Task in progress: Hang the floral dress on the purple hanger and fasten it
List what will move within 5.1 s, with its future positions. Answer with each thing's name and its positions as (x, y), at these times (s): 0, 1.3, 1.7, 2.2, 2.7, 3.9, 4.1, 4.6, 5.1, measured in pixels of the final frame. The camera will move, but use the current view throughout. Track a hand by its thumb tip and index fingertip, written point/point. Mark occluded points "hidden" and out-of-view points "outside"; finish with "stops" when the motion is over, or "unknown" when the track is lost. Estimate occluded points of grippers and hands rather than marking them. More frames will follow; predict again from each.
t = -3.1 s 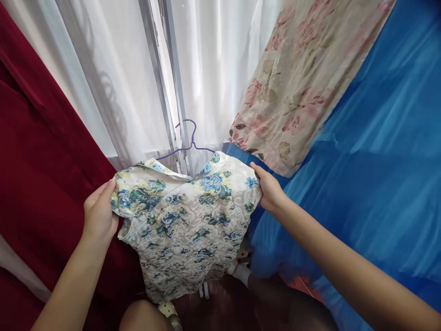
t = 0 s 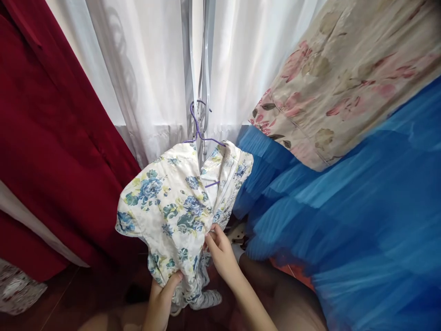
white dress with blue floral print: (185, 213) (193, 209) (191, 203) (195, 202) (198, 191) (220, 284) (241, 266) (208, 211) (201, 204)
left hand: (176, 270)/(171, 253) (197, 261)/(195, 267) (195, 263)/(194, 271) (184, 180)/(186, 161) (151, 136)/(152, 141) (226, 282)/(229, 263) (217, 280)/(217, 270) (151, 237)/(152, 243) (137, 195)/(141, 196)
right hand: (205, 232)/(205, 236) (200, 219)/(196, 230) (199, 153)/(195, 164) (205, 168)/(207, 179) (208, 192)/(211, 201) (229, 244)/(228, 255) (257, 211)/(262, 217) (222, 154)/(222, 157) (220, 161)/(220, 171)

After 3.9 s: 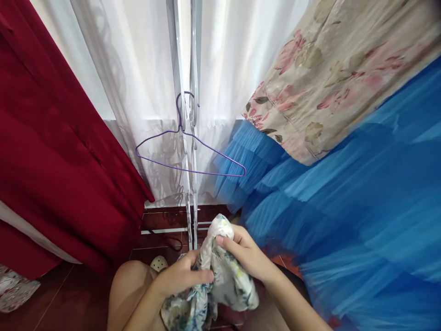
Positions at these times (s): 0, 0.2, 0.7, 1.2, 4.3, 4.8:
white dress with blue floral print: (212, 276) (233, 258) (201, 206) (194, 199) (181, 217) (189, 204)
left hand: (213, 274)/(218, 256) (206, 273)/(207, 263) (138, 233)/(139, 239) (126, 191)/(131, 193) unknown
right hand: (215, 238)/(215, 248) (244, 204)/(249, 211) (210, 148)/(211, 152) (208, 156)/(209, 165) unknown

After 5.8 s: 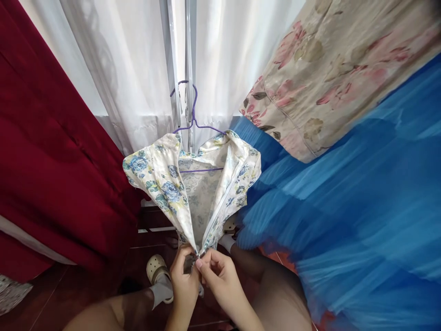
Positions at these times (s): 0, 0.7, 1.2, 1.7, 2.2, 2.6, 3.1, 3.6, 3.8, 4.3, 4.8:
white dress with blue floral print: (194, 193) (186, 195) (186, 193) (190, 185) (193, 184) (219, 201) (204, 262) (204, 260) (196, 240) (173, 198) (179, 199)
left hand: (200, 255)/(199, 253) (196, 257)/(194, 270) (177, 216)/(182, 215) (177, 129)/(177, 134) (126, 170)/(129, 174) (203, 218)/(206, 222) (223, 227)/(224, 232) (171, 257)/(169, 263) (140, 234)/(136, 247) (116, 179)/(119, 178) (158, 153)/(153, 150)
right hand: (197, 260)/(203, 274) (201, 145)/(200, 158) (208, 148)/(204, 161) (196, 159)/(195, 170) (207, 200)/(207, 211) (221, 218)/(225, 225) (215, 244)/(198, 240) (229, 248)/(223, 235) (223, 196)/(221, 190) (212, 174)/(208, 173) (210, 184)/(204, 182)

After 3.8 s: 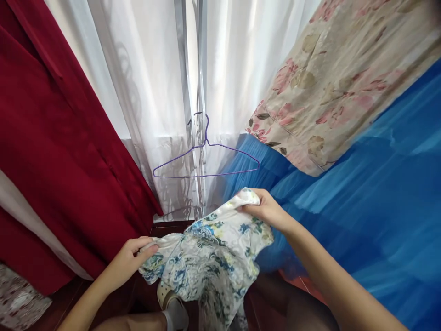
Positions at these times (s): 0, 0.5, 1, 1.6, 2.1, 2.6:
white dress with blue floral print: (210, 257) (186, 213) (196, 213) (217, 212) (204, 211) (203, 215)
left hand: (160, 246)/(156, 259) (140, 195)/(141, 194) (177, 171)/(172, 169) (172, 169)/(171, 166) (153, 168)/(154, 161) (144, 172)/(142, 170)
right hand: (235, 210)/(233, 205) (223, 189)/(219, 189) (222, 199)/(216, 197) (252, 159)/(255, 163) unknown

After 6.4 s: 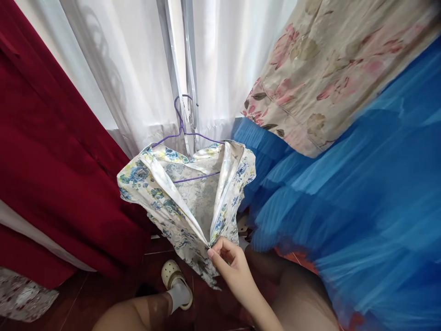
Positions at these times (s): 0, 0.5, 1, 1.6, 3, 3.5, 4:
white dress with blue floral print: (189, 202) (186, 202) (186, 195) (185, 200) (188, 182) (203, 229) (218, 268)
right hand: (209, 249)/(216, 261) (208, 244)/(211, 258) (208, 243)/(211, 255) (199, 202)/(206, 215) (199, 184)/(204, 190) (213, 230)/(217, 233) (224, 229)/(221, 236)

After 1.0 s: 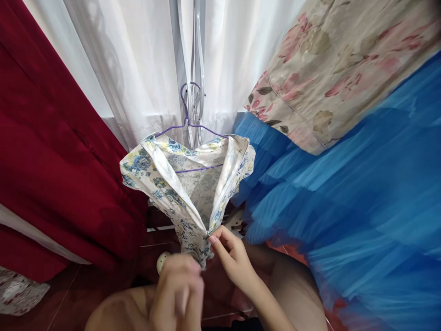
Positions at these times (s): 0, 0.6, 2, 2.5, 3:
white dress with blue floral print: (189, 188) (189, 194) (192, 175) (205, 222) (225, 261)
left hand: (197, 255)/(191, 244) (207, 241)/(208, 243) (107, 132)/(114, 137) (173, 193)/(173, 195) (224, 232)/(226, 227)
right hand: (212, 237)/(214, 249) (206, 195)/(212, 209) (205, 177)/(209, 184) (215, 223)/(218, 227) (231, 223)/(227, 230)

